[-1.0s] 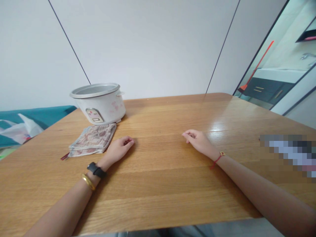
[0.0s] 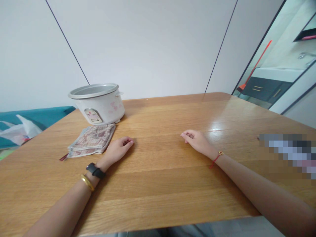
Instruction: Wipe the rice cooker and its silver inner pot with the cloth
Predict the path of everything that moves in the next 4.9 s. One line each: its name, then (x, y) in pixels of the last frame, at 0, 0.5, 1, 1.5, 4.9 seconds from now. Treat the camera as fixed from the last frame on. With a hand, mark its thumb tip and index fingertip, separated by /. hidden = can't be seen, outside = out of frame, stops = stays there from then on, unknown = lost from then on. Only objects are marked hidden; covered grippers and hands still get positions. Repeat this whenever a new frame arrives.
patterned cloth: (92, 140) (92, 140) (92, 140) (92, 140) (100, 139)
left hand: (134, 141)/(133, 145) (134, 142)/(133, 145) (134, 142)/(133, 145) (134, 142)/(133, 145) (106, 133)/(101, 136)
right hand: (182, 135)/(182, 139) (182, 135)/(182, 140) (182, 135)/(182, 140) (182, 135)/(182, 140) (183, 134)/(184, 121)

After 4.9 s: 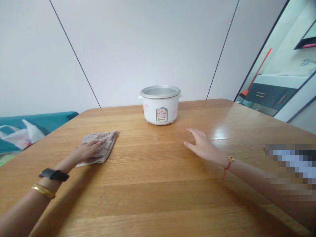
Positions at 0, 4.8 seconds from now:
silver inner pot: (160, 92) (137, 134)
left hand: (106, 140)/(100, 143) (118, 143)/(114, 135)

